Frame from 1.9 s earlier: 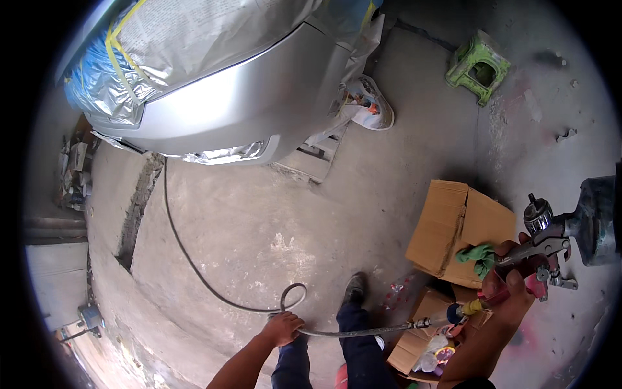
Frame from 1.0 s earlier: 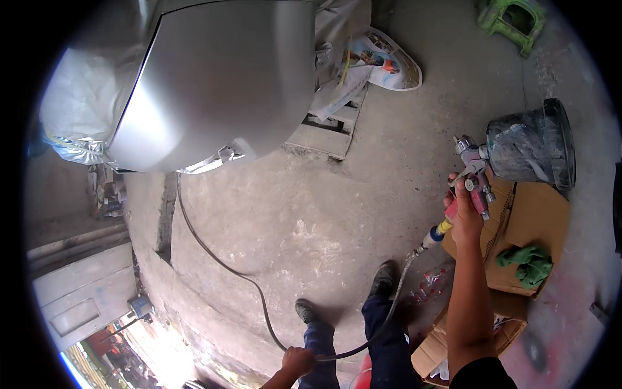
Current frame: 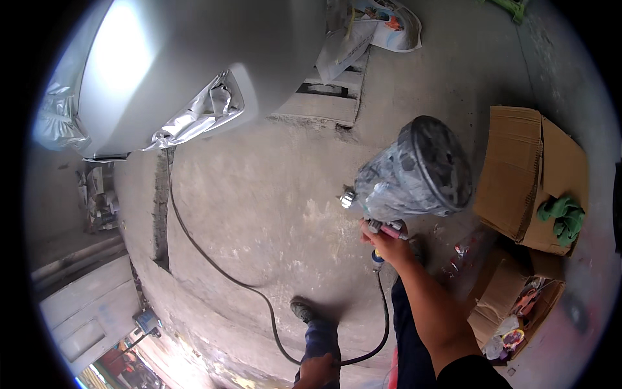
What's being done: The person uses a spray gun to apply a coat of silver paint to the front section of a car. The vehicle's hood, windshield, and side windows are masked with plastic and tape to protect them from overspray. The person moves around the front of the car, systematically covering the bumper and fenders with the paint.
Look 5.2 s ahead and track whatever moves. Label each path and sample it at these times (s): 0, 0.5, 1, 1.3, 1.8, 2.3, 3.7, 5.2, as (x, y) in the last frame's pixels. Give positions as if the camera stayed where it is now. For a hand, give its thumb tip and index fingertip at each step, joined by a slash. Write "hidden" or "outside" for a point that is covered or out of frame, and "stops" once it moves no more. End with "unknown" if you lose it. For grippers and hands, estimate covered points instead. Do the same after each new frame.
spray gun with paint cup: (377, 197) (427, 128) (359, 153) (471, 90) (504, 37) (422, 198) (296, 271) (333, 207)
black air hose: (264, 297) (260, 300) (260, 296) (272, 276) (266, 268) (256, 291) (178, 298) (194, 278)
left hand: (339, 362)/(332, 362) (323, 344)/(316, 346) (315, 348)/(312, 347) (345, 335)/(342, 333) (353, 340)/(349, 336) (330, 356)/(325, 352) (240, 346)/(237, 343) (182, 277)/(178, 278)
right hand: (363, 228)/(366, 226) (405, 147)/(402, 151) (352, 178)/(350, 180) (457, 112)/(450, 115) (503, 65)/(493, 70) (416, 235)/(422, 222) (274, 277)/(280, 276) (310, 212)/(306, 212)

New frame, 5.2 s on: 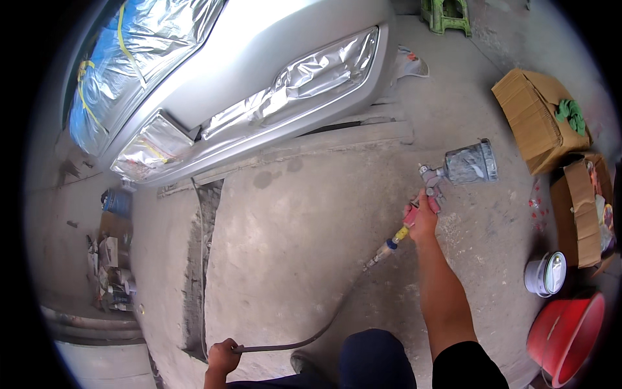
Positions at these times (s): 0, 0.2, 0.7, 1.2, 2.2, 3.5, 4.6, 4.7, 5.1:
spray gun with paint cup: (444, 173) (334, 216) (345, 180) (219, 244) (287, 210) (240, 229) (334, 282) (358, 292) outside
black air hose: (262, 348) (246, 359) (207, 362) (202, 366) (194, 365) (175, 368) (180, 381) (181, 383) outside
left hand: (242, 348)/(235, 350) (230, 355)/(224, 356) (284, 366)/(285, 364) (266, 357)/(269, 354) (260, 358)/(265, 354) outside outside outside outside
right hand: (424, 191)/(417, 197) (325, 243)/(326, 244) (361, 221)/(361, 196) (245, 248)/(229, 234) (278, 248)/(286, 241) (247, 259)/(248, 238) (336, 323)/(346, 298) (349, 339)/(367, 311) outside

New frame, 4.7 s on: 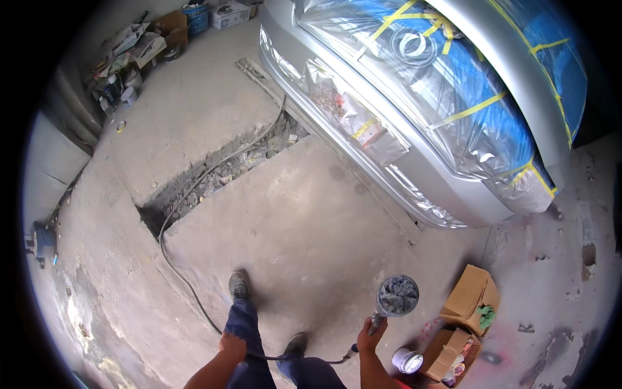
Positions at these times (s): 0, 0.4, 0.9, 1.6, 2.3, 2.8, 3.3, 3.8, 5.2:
spray gun with paint cup: (389, 305) (433, 354) outside outside outside outside outside outside outside
black air hose: (175, 271) (176, 295) (170, 307) (167, 294) stops
left hand: (241, 352)/(239, 347) outside/(220, 387) outside outside outside outside outside outside outside
right hand: (368, 320)/(383, 313) (404, 365)/(417, 356) outside outside outside outside outside outside unknown

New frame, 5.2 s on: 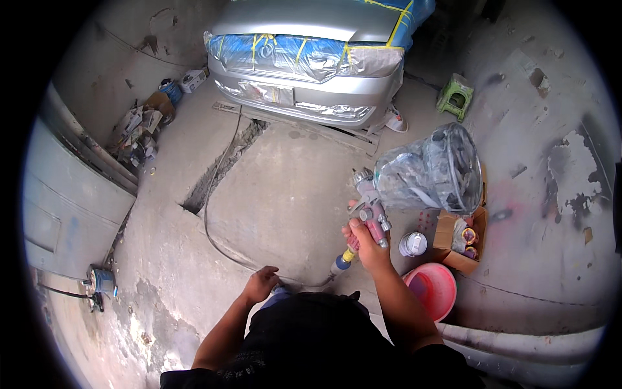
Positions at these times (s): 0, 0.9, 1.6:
spray gun with paint cup: (381, 189) (360, 136) (180, 144)
black air hose: (207, 233) (201, 234) (258, 291)
left hand: (276, 278)/(275, 270) (320, 244)/(315, 239) (234, 247)/(235, 249)
right hand: (353, 222)/(357, 205) (310, 202)/(325, 168) (372, 329)/(369, 327)

